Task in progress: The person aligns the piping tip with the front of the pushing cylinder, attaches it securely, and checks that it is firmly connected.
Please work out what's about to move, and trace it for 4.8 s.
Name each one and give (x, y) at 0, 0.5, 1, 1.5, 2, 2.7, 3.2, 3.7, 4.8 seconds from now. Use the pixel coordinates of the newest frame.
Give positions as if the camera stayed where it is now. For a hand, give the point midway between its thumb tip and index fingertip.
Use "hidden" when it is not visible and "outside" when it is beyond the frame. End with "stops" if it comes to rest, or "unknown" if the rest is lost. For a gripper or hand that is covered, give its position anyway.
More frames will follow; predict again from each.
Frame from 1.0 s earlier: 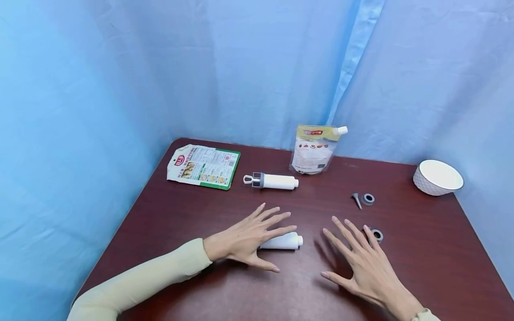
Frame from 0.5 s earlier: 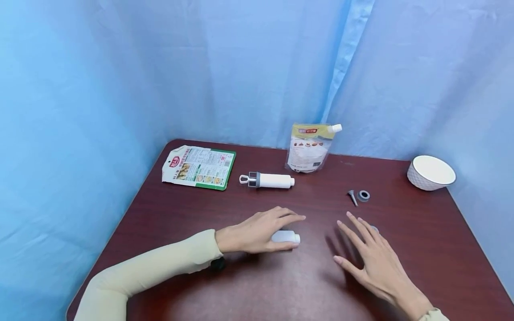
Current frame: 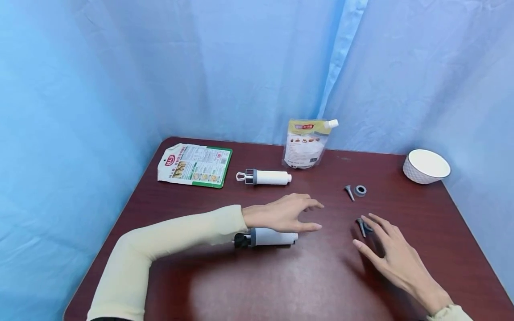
gray piping tip: (361, 226) (361, 226) (361, 226) (361, 226) (363, 231) (358, 230) (355, 231) (356, 217) (342, 210)
gray coupler ring: (369, 226) (369, 226) (369, 226) (369, 226) (371, 226) (373, 226) (373, 226) (370, 222) (354, 218)
left hand: (325, 218) (342, 223) (356, 215) (363, 219) (364, 222) (358, 224) (355, 225) (354, 212) (340, 204)
right hand: (360, 228) (369, 230) (372, 228) (372, 225) (373, 227) (375, 224) (376, 225) (373, 220) (358, 218)

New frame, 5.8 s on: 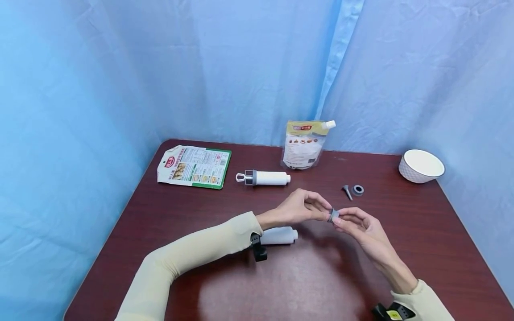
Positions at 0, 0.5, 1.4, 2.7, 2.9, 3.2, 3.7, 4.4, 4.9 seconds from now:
gray piping tip: (332, 215) (335, 218) (328, 221) (323, 227) (323, 229) (322, 231) (320, 234) (316, 236) (316, 237)
gray coupler ring: (335, 216) (328, 218) (323, 220) (316, 227) (315, 229) (314, 231) (311, 233) (306, 236) (306, 237)
left hand: (332, 213) (326, 216) (318, 219) (271, 235) (270, 235) (270, 235) (272, 235) (275, 237) (276, 238)
right hand: (339, 216) (332, 217) (328, 218) (320, 226) (319, 227) (318, 229) (316, 232) (311, 234) (309, 235)

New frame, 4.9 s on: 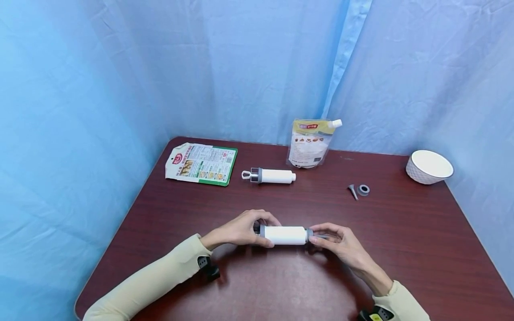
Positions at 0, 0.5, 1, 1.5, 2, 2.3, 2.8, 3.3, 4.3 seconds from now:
gray piping tip: (320, 235) (321, 234) (322, 233) (324, 231) stops
right hand: (313, 233) (313, 233) (315, 233) (317, 231) (318, 229) (319, 228) (320, 226) (319, 222) (317, 222)

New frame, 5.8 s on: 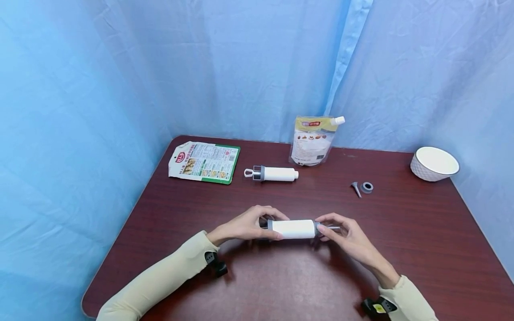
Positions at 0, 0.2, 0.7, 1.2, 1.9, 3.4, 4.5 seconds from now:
gray piping tip: (330, 227) (329, 228) (330, 228) (327, 224) (325, 227) (322, 236) (322, 236)
left hand: (290, 228) (290, 228) (290, 229) (290, 228) (289, 227) (301, 215) (349, 186)
right hand: (320, 223) (320, 224) (320, 226) (318, 222) (316, 225) (330, 225) (371, 202)

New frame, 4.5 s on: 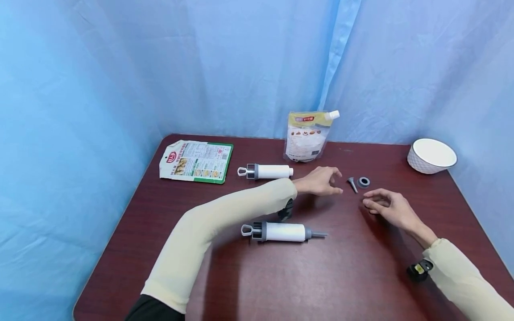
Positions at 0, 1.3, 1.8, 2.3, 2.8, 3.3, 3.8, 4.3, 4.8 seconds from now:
gray piping tip: (353, 184) (355, 188) (355, 187) (351, 183) (345, 186) (342, 193) (337, 195) (328, 202) (325, 208)
gray coupler ring: (364, 182) (362, 181) (363, 183) (364, 184) (360, 187) (353, 194) (346, 197) (332, 202) (319, 206)
left hand: (345, 183) (359, 181) (353, 180) (350, 180) (344, 184) (341, 192) (338, 196) (330, 199) (318, 203)
right hand: (367, 198) (363, 179) (365, 181) (368, 184) (364, 188) (357, 193) (350, 197) (338, 200) (323, 204)

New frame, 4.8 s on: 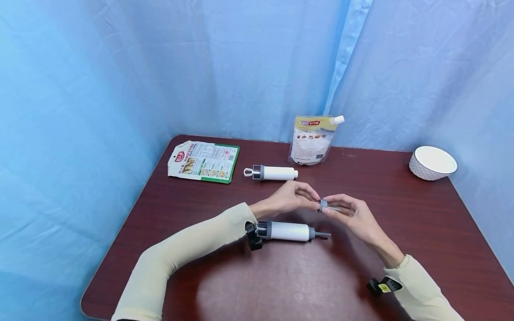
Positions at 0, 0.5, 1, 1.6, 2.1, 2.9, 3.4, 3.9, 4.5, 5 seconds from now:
white piping syringe cylinder: (275, 173) (275, 173) (275, 173) (275, 173) (276, 173) (276, 174) (277, 179) (279, 186) (280, 194) (283, 200)
gray piping tip: (329, 207) (318, 206) (319, 203) (323, 205) (326, 203) (334, 199) (332, 199) (330, 200) (325, 201) (321, 203)
gray coupler ring: (324, 205) (314, 205) (311, 203) (314, 205) (316, 203) (325, 199) (324, 198) (322, 199) (317, 201) (314, 203)
left hand: (323, 203) (314, 204) (308, 198) (290, 177) (282, 171) (280, 175) (281, 179) (282, 186) (284, 195) (287, 200)
right hand: (327, 204) (317, 204) (316, 202) (318, 203) (320, 201) (329, 198) (328, 198) (326, 198) (320, 200) (317, 202)

